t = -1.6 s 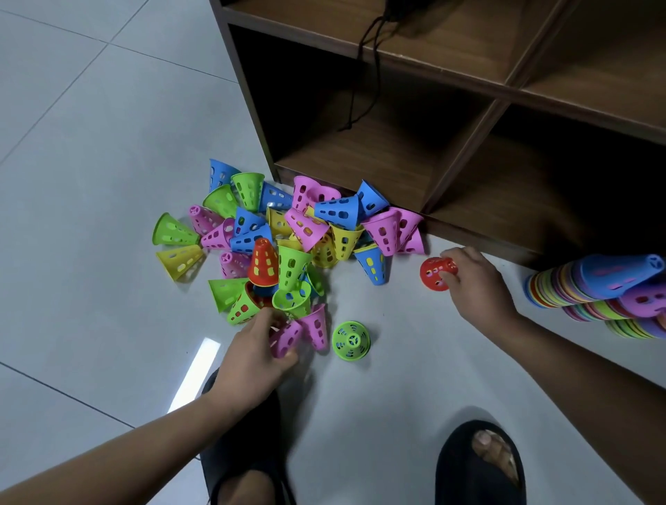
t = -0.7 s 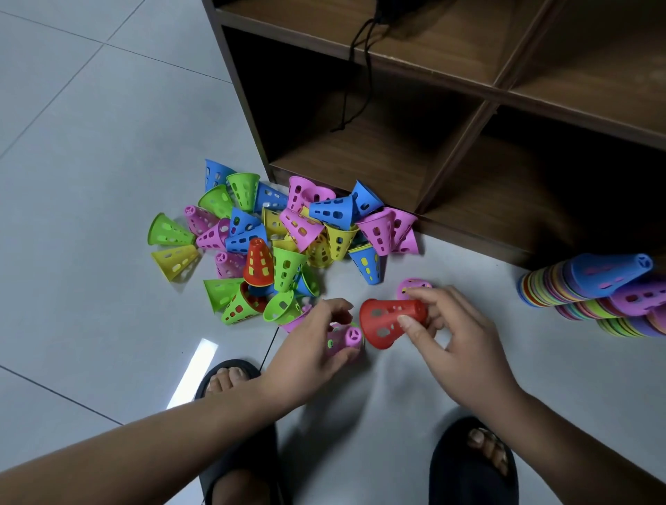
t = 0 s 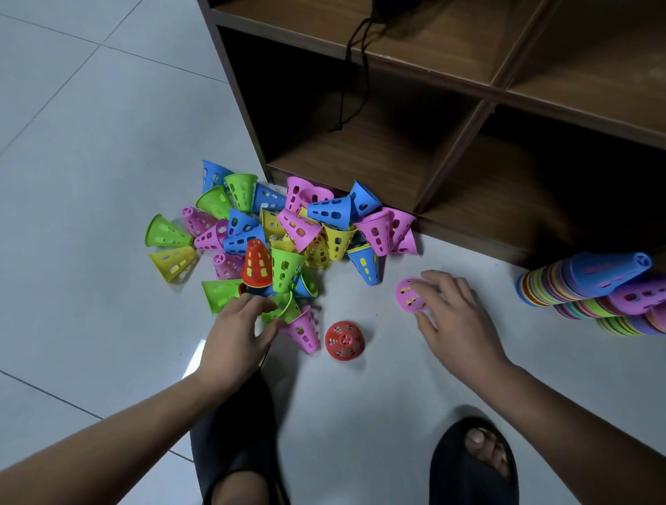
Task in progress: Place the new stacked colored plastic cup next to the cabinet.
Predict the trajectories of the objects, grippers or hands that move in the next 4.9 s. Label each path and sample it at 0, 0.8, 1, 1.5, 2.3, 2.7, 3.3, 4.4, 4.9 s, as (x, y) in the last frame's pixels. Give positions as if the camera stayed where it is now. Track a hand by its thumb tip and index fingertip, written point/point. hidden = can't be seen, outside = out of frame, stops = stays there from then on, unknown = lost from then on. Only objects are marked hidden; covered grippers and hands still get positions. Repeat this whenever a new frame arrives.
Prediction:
green perforated cone cup: (282, 307) (333, 308) (357, 317) (343, 336) hidden hidden hidden hidden hidden
pink perforated cone cup: (410, 296) (412, 308) (415, 306) (385, 327) (346, 340) (346, 340) hidden hidden hidden
pink perforated cone cup: (304, 330) (304, 330) (304, 330) (303, 339) (302, 348) (305, 334) (340, 332) hidden hidden
yellow perforated cone cup: hidden hidden hidden (399, 299) (407, 310) (414, 317) (383, 315) (343, 340) (343, 340)
left hand: (281, 322)/(274, 310) (310, 312)/(307, 317) (330, 316)/(329, 323) (319, 331)/(326, 341) (298, 352)/(295, 334) (295, 331)/(291, 332) (316, 320)/(325, 329) (241, 331)/(251, 305) (246, 317)/(257, 308)
right hand: (426, 315)/(417, 289) (426, 309)/(421, 301) (432, 307)/(427, 293) (409, 326)/(407, 301) (422, 330)/(416, 306) (426, 323)/(422, 311) (408, 314)/(405, 298) (360, 326)/(359, 312) (388, 244)/(380, 208)

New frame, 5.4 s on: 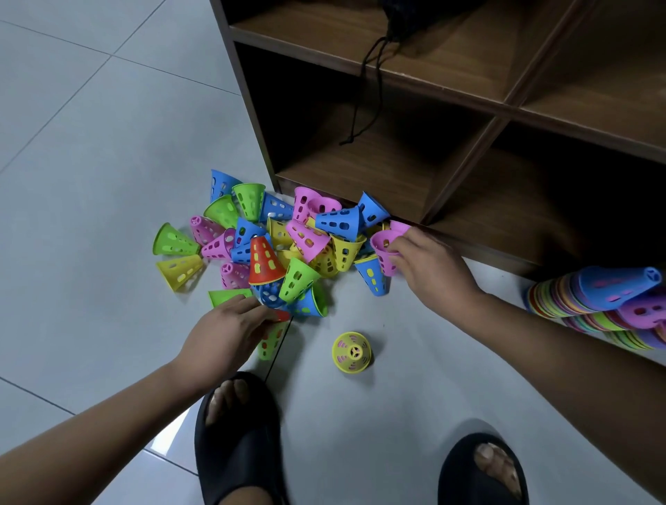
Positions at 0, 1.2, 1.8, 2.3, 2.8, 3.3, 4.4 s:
green cone cup with red cup inside: (273, 333) (364, 352) (350, 352) hidden hidden hidden hidden
pink perforated cone cup: (387, 248) (404, 334) (376, 355) (358, 353) (358, 353) (358, 353) hidden
blue perforated cone cup: (306, 303) (306, 303) (287, 328) (271, 349) (280, 352) (295, 336) (359, 355)
blue cone cup with yellow cup inside: (371, 274) (371, 274) (371, 274) (371, 274) (372, 274) (377, 297) (400, 318)
green perforated cone cup: (298, 279) hidden (326, 331) (321, 307) stops
left hand: (273, 323)/(285, 314) (336, 348)/(346, 349) (310, 342)/(310, 339) (289, 355)/(275, 336) (288, 351)/(268, 323) (304, 337)/(292, 306) (359, 363)/(354, 325)
right hand: (404, 259)/(395, 252) (422, 332)/(413, 331) (401, 344)/(396, 355) (393, 348)/(386, 344) (383, 273)/(377, 246) (384, 282)/(389, 286) (428, 314)/(427, 327)

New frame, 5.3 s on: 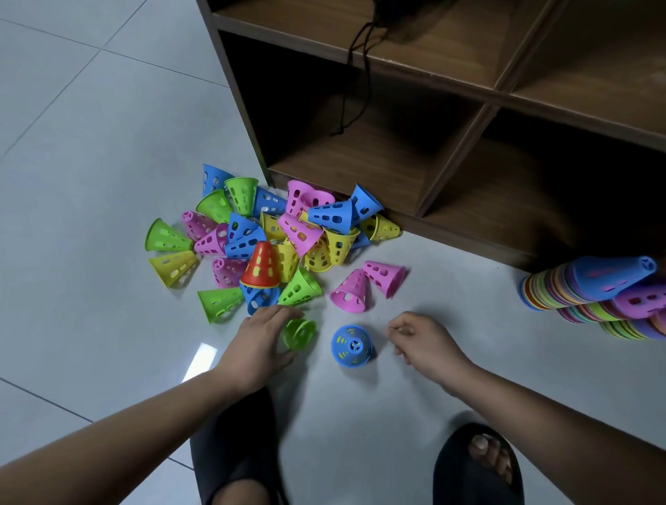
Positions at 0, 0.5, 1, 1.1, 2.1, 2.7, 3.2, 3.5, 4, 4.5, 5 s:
green perforated cone cup: (299, 333) (296, 338) (327, 339) (337, 340) hidden hidden hidden hidden hidden hidden hidden
green perforated cone cup: (300, 288) (300, 288) (300, 288) (300, 288) (300, 288) (305, 309) (319, 318) (334, 304) (358, 320) (355, 353) (355, 353)
pink perforated cone cup: (384, 277) (382, 274) (386, 277) (386, 280) (354, 348) (354, 348) (354, 348) (354, 348) (354, 348) hidden hidden
pink perforated cone cup: (351, 292) (351, 292) (351, 292) (351, 292) (351, 292) (362, 293) (367, 286) (366, 291) (389, 281) (377, 312) (357, 320)
left hand: (296, 356)/(301, 318) (308, 365)/(298, 318) (343, 368)/(329, 321) (347, 361)/(338, 320) (311, 318)/(315, 296) (297, 310)/(301, 299) (306, 304)/(304, 304) (306, 298)/(307, 305) (326, 315)/(330, 323) (329, 331)/(329, 332) (363, 318)/(359, 311)
right hand: (388, 331)/(388, 336) (384, 285)/(391, 291) (401, 281)/(403, 290) (407, 286)/(407, 297) (395, 336)/(390, 336) (377, 304)/(385, 296) (382, 295)/(390, 299) (389, 302)/(393, 309) (409, 300)/(419, 309) (399, 335)/(410, 347) (383, 346)/(390, 353)

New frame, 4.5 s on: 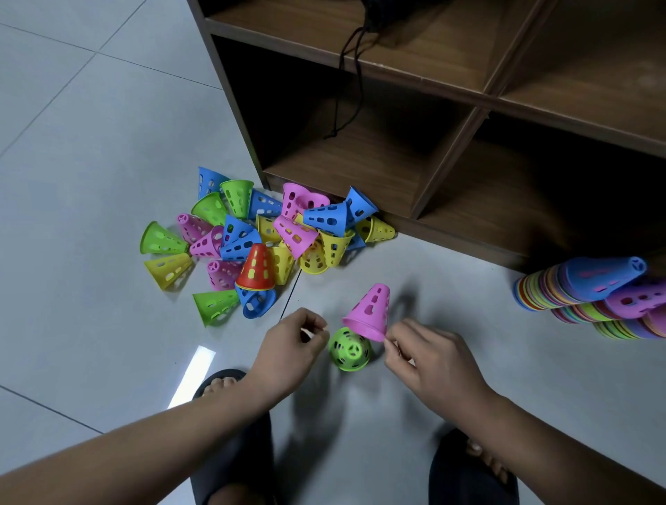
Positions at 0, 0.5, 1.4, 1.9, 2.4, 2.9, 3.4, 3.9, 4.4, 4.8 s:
pink perforated cone cup: (369, 313) (350, 322) (334, 304) (332, 301) (332, 301) hidden hidden hidden hidden hidden
pink perforated cone cup: (296, 236) (296, 236) (296, 236) (297, 233) (300, 236) (331, 280) (317, 292) hidden hidden hidden
blue perforated cone cup: (359, 205) (359, 205) (359, 205) (359, 205) (360, 204) (378, 252) (340, 286) (327, 281) stops
yellow perforated cone cup: (335, 247) (335, 247) (335, 247) (335, 247) (335, 247) (335, 247) (335, 247) (335, 247) (347, 254) (352, 236)
left hand: (324, 332)/(324, 334) (357, 320)/(353, 313) (337, 311)/(337, 282) (311, 246)/(284, 203) (310, 250)/(286, 206) (333, 307)/(321, 246) (332, 328)/(329, 266) (270, 272)/(261, 242) (269, 254)/(254, 236) (280, 268)/(261, 242)
right hand: (393, 337)/(404, 348) (378, 347)/(384, 354) (369, 326)/(356, 307) (371, 219)/(374, 207) (376, 213)/(379, 221) (403, 267)/(403, 276) (363, 297)/(363, 309) (361, 270)/(349, 252) (359, 274)/(360, 273) (377, 255)/(382, 267)

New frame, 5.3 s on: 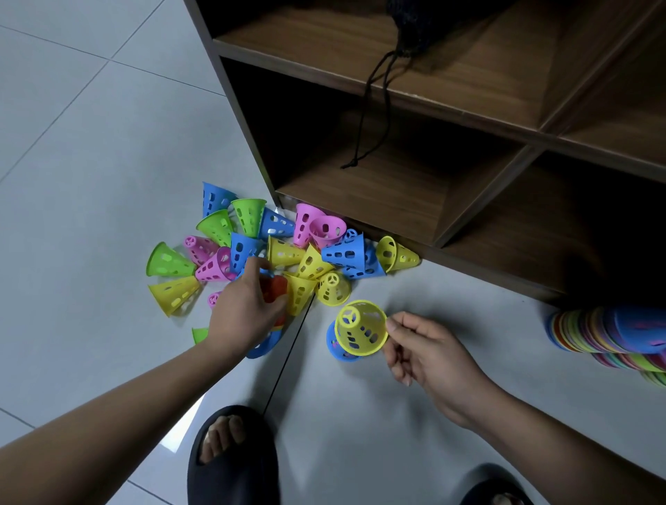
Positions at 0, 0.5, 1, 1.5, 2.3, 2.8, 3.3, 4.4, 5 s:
red perforated cone cup: (275, 293) (311, 298) (346, 346) (347, 345) (346, 357) hidden hidden hidden hidden
yellow perforated cone cup: (396, 255) (396, 255) (396, 255) (398, 254) (353, 329) (351, 336) (349, 349) hidden hidden
blue perforated cone cup: (265, 344) (265, 344) (265, 344) (265, 344) (274, 329) (287, 328) (347, 312) (350, 340) (350, 340)
blue perforated cone cup: (367, 266) (367, 266) (367, 266) (367, 266) (367, 266) (367, 266) (367, 266) (367, 266) (377, 293)
left hand: (287, 293)/(270, 270) (319, 295)/(297, 263) (349, 350)/(335, 310) (356, 361)/(354, 328) (279, 330)/(273, 316) (274, 316)/(264, 319) (327, 319)/(314, 318) (322, 366)/(302, 330) (312, 365)/(294, 332)
right hand: (387, 325)/(390, 345) (391, 326)/(386, 326) (402, 277)/(384, 248) (410, 272)/(412, 266) (381, 321)/(393, 347) (374, 331)/(374, 342) (362, 297)/(357, 327) (383, 303)/(373, 278) (399, 302)/(396, 297)

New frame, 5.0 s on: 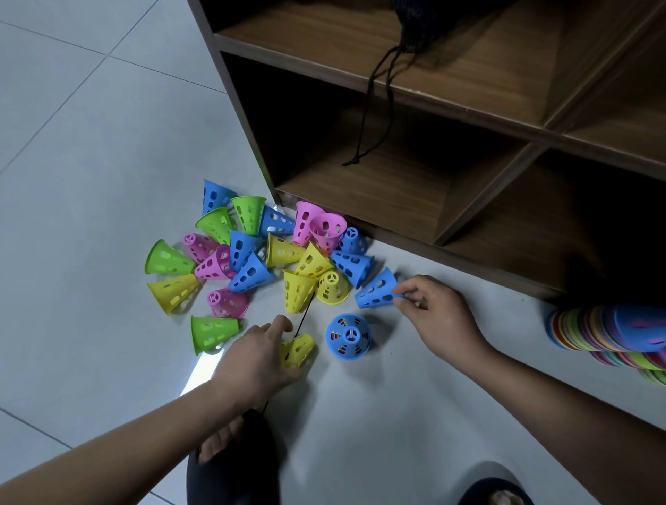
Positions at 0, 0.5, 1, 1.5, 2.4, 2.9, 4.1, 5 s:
yellow perforated cone cup: (297, 351) (326, 312) (337, 345) hidden hidden hidden hidden hidden
blue perforated cone cup: (378, 291) (385, 296) (359, 328) (349, 338) (349, 338) (349, 338) hidden hidden
blue perforated cone cup: (353, 267) (353, 267) (353, 267) (353, 267) (378, 297) (389, 280) (350, 336) (350, 336)
yellow perforated cone cup: (299, 291) (299, 291) (299, 291) (299, 291) (312, 301) (339, 301) hidden hidden
yellow perforated cone cup: (333, 286) (333, 286) (333, 286) (333, 286) (333, 286) (333, 286) (333, 286) (317, 312)
blue perforated cone cup: (353, 242) (353, 242) (353, 242) (353, 242) (353, 242) (353, 242) (353, 242) (348, 254)
left hand: (312, 363)/(294, 330) (333, 331)/(315, 289) (357, 359)/(348, 311) (301, 313)/(309, 280) (291, 294)/(291, 294) (304, 294)/(312, 303) (319, 306)/(319, 300) (311, 319)/(320, 298)
right hand: (400, 300)/(396, 295) (415, 303)/(406, 293) (390, 323)/(384, 315) (381, 312)/(371, 300) (396, 292)/(398, 293) (419, 283)/(414, 273) (380, 313)/(375, 307) (373, 280)/(363, 264)

